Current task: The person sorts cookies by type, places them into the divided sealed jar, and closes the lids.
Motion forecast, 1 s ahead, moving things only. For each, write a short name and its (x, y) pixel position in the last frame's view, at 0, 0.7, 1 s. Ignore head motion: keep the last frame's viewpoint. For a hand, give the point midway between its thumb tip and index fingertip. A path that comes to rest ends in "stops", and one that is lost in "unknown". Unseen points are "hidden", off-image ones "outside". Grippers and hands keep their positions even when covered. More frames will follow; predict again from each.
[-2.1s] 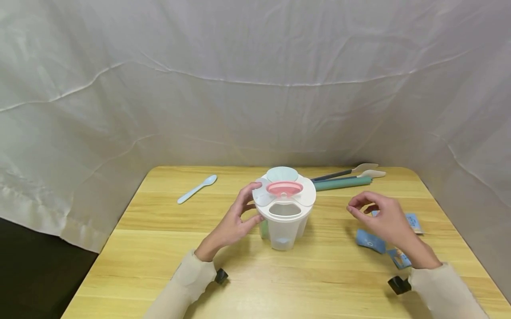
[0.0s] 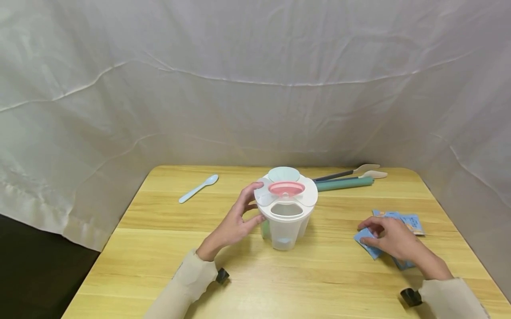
blue cookie packet: (368, 243) (359, 218) (350, 209)
right hand: (360, 236) (356, 211) (351, 202)

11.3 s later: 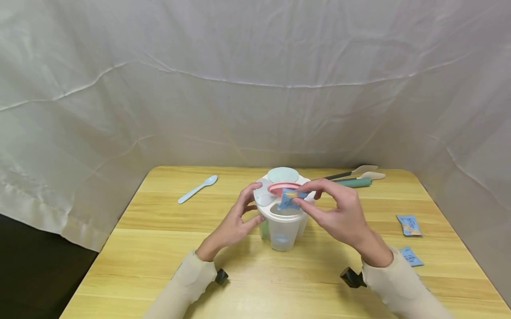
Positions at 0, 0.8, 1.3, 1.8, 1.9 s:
blue cookie packet: (292, 199) (283, 233) stops
right hand: (298, 198) (299, 202) (308, 204) (328, 203) (333, 203)

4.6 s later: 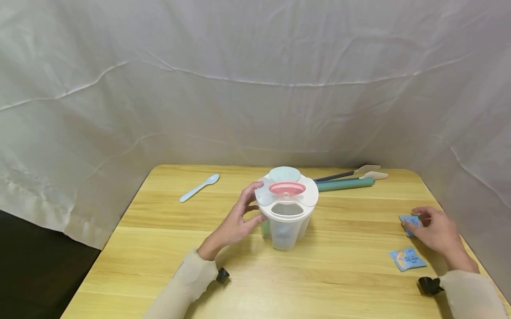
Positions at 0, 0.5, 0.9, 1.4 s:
blue cookie packet: (411, 225) (410, 224) (396, 216) (379, 204)
right hand: (410, 217) (411, 215) (400, 206) (385, 197)

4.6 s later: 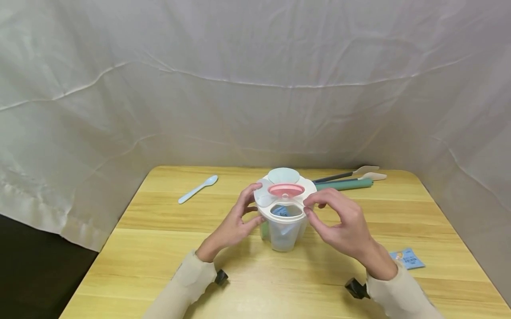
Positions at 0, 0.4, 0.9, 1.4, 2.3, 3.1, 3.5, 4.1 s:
blue cookie packet: (407, 259) (407, 259) (407, 259) (407, 259) (407, 259) (404, 259) (405, 258) (376, 229)
right hand: (308, 207) (323, 207) (341, 206) (358, 208) (381, 231) (397, 251) (396, 250) (376, 227)

